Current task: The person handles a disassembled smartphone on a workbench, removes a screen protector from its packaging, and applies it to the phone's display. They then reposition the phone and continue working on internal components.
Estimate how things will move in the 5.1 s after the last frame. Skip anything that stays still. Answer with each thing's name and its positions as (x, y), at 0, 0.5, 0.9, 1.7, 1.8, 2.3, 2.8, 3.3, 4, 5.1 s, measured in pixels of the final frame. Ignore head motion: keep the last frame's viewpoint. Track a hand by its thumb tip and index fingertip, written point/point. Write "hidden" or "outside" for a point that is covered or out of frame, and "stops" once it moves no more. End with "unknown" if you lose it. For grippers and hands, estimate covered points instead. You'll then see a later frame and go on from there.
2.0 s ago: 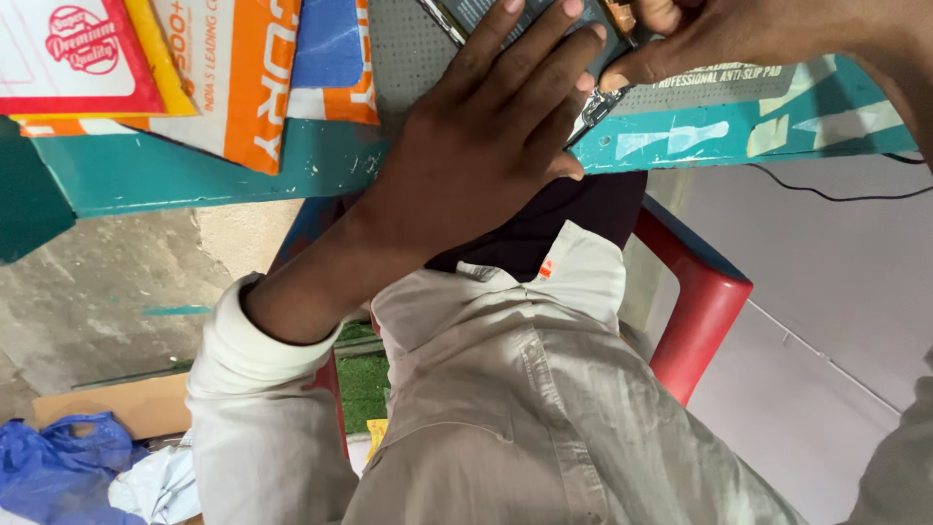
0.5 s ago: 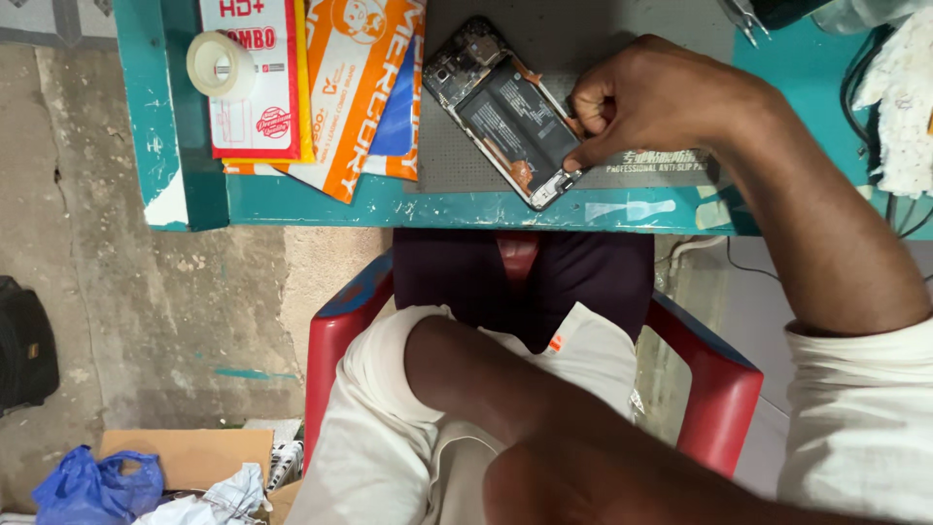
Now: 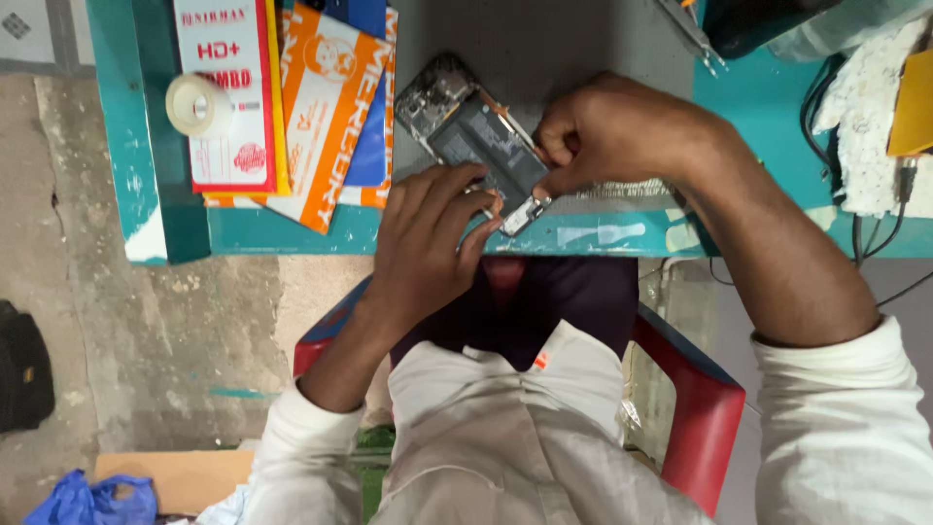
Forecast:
disassembled smartphone: (474, 143) (468, 142) (463, 133) (511, 124) (499, 143) (530, 141) (547, 139) (543, 150) (523, 140) (523, 140)
orange and white Mercury pouch: (324, 114) (324, 114) (324, 114) (324, 114) (324, 114) (324, 114) (324, 114) (326, 120) (421, 126) hidden
blue phone back cover: (370, 139) (370, 139) (370, 139) (370, 139) (370, 139) (370, 139) (370, 139) (370, 139) (370, 139) (359, 108)
green and black toothbrush: hidden (638, 114) (638, 114) (638, 114) (638, 114) (669, 79) (685, 58) stops
left hand: (500, 220)/(491, 191) (494, 228)/(486, 193) (467, 204)/(470, 183) (472, 208)/(435, 126) (485, 197)/(467, 117) (480, 192)/(458, 113) (471, 184)/(443, 133) (349, 150)/(334, 139) (445, 198)/(446, 169) (385, 133)/(317, 86)
right hand: (550, 194)/(587, 166) (534, 198)/(577, 161) (503, 216)/(530, 95) (541, 216)/(618, 131) (537, 232)/(609, 147) (576, 195)/(625, 108) (595, 187)/(647, 114) (588, 196)/(631, 122) (541, 111)/(549, 65) (635, 4)/(634, 8)

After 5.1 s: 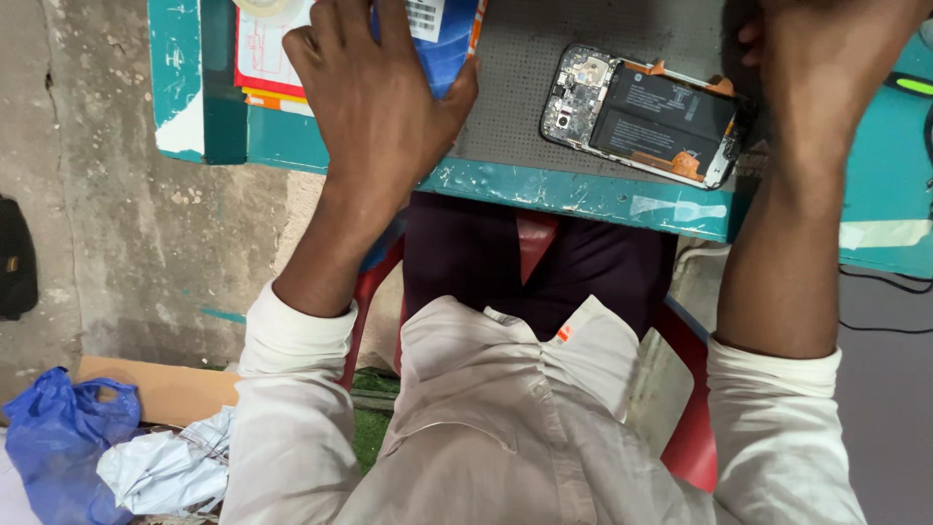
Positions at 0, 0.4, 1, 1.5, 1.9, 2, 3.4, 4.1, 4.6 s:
orange and white Mercury pouch: (475, 29) (475, 29) (475, 29) (490, 13) (503, 21) (507, 23) (550, 101) (535, 111) (545, 108)
blue phone back cover: (437, 32) (416, 36) (615, 19) stops
left hand: (451, 68)/outside (444, 58)/outside (635, 24)/outside (528, 11)/(485, 3) unknown
right hand: outside (747, 34)/(775, 19) (808, 1)/(821, 4) (807, 4)/(809, 10) outside/(798, 22) outside/(786, 17) (601, 142)/(649, 74) (640, 126)/(640, 104) (644, 89)/(665, 58)

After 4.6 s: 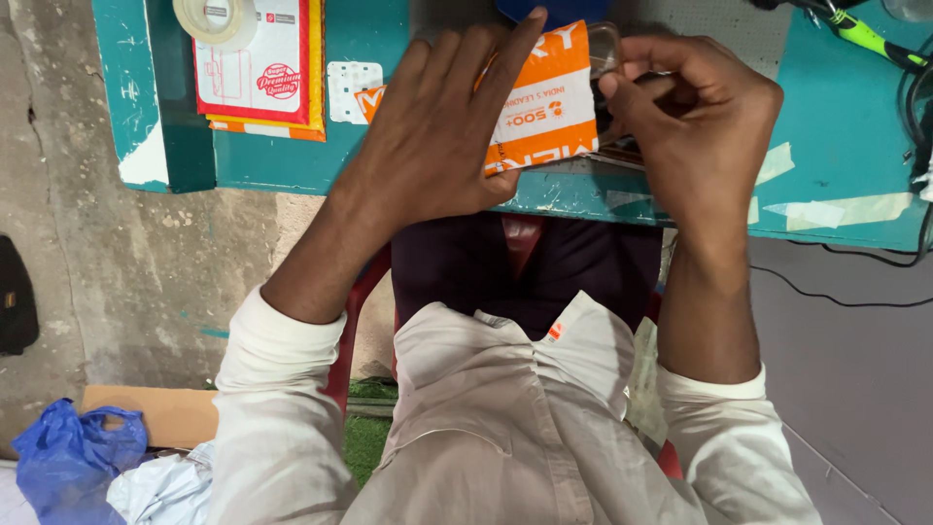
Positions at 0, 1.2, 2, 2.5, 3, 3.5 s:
orange and white Mercury pouch: (503, 105) (441, 86) (475, 155) (498, 152) (454, 144) (483, 161)
yellowed clear phone case: (604, 51) (659, 53) (765, 55) (761, 52) (766, 61) (766, 61)
left hand: (504, 172)/(529, 9) (428, 152)/(428, 10) (508, 187)/(451, 78) (502, 171)/(466, 69) (508, 151)/(402, 85) (520, 177)/(438, 119)
right hand: (606, 77)/(623, 43) (798, 28)/(795, 23) (886, 96)/(884, 84) (869, 90)/(852, 87) (551, 254)/(601, 230) (483, 234)/(478, 217)

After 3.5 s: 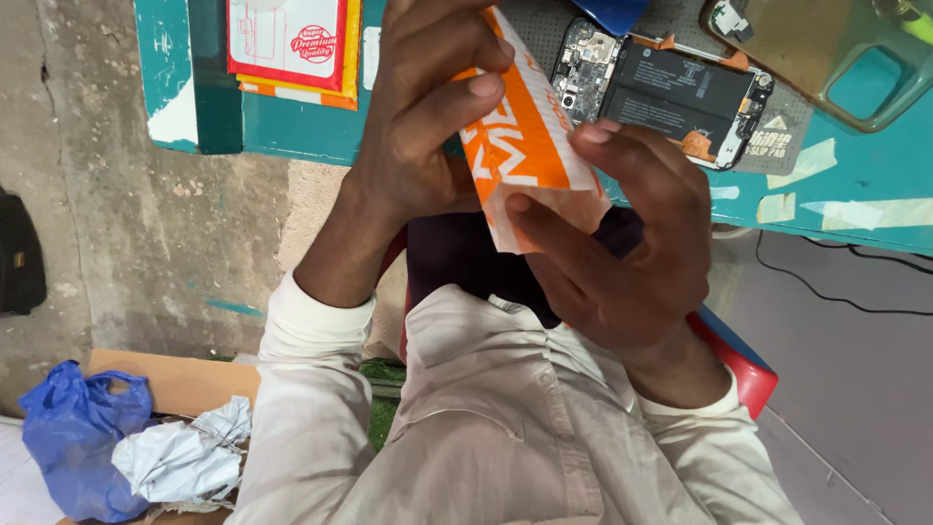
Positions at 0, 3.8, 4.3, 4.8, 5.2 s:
orange and white Mercury pouch: (522, 139) hidden hidden hidden outside
right hand: (517, 215)/(518, 195) outside outside outside outside

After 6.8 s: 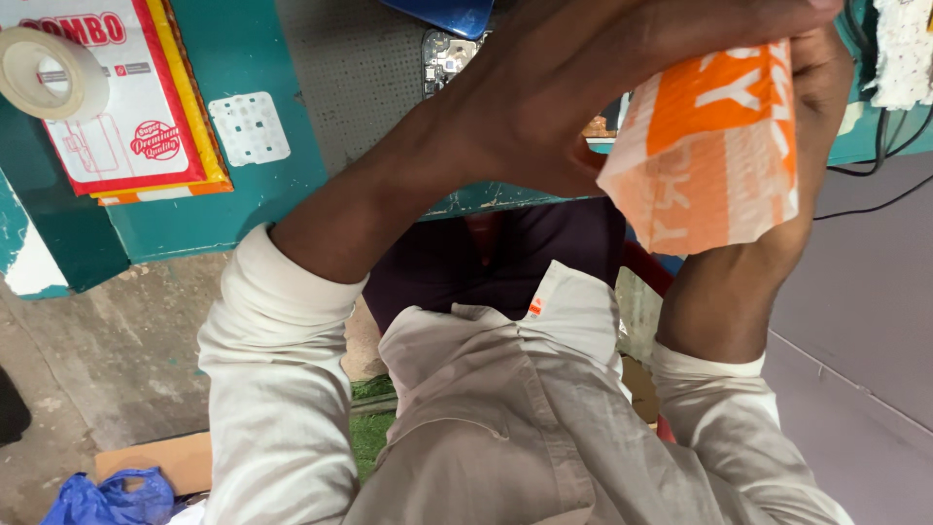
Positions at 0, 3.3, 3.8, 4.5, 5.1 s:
orange and white Mercury pouch: (707, 139) hidden (353, 171) stops
blue phone back cover: (445, 13) (323, 114) (343, 115) stops
yellowed clear phone case: (706, 14) (706, 14) (706, 14) (706, 14) (745, 57)
right hand: (743, 38)/(729, 44) (401, 182)/(362, 156) (394, 162)/(371, 143) (822, 4)/(822, 24) (819, 85)/(810, 81)

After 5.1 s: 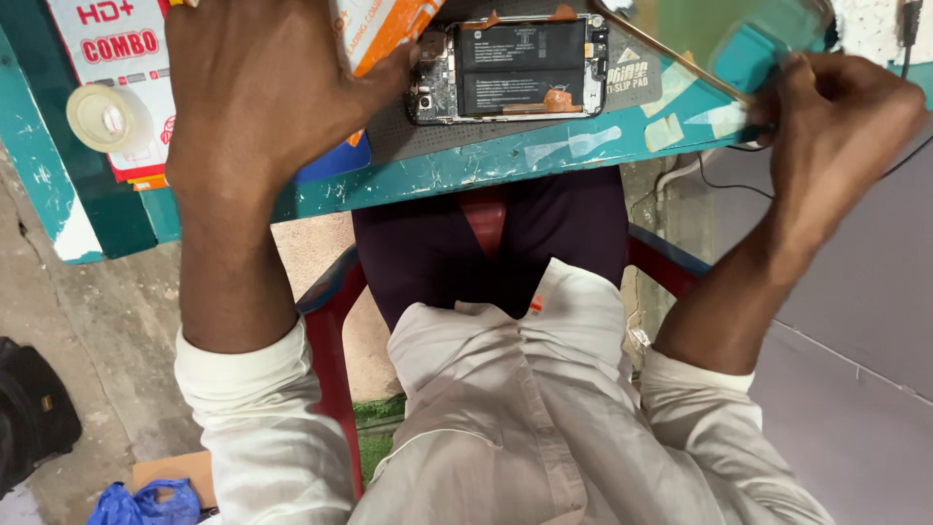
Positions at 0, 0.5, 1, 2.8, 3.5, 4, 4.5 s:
orange and white Mercury pouch: (382, 26) hidden hidden (524, 42) (522, 49) (519, 114) (514, 87)
yellowed clear phone case: (714, 36) (772, 60) (716, 58) stops
right hand: (798, 67)/(790, 66) (858, 127)/(843, 124) (750, 121)/(780, 87) (545, 113)/(545, 84) (552, 120)/(548, 87) (570, 130)/(550, 115) (527, 158)/(543, 136)

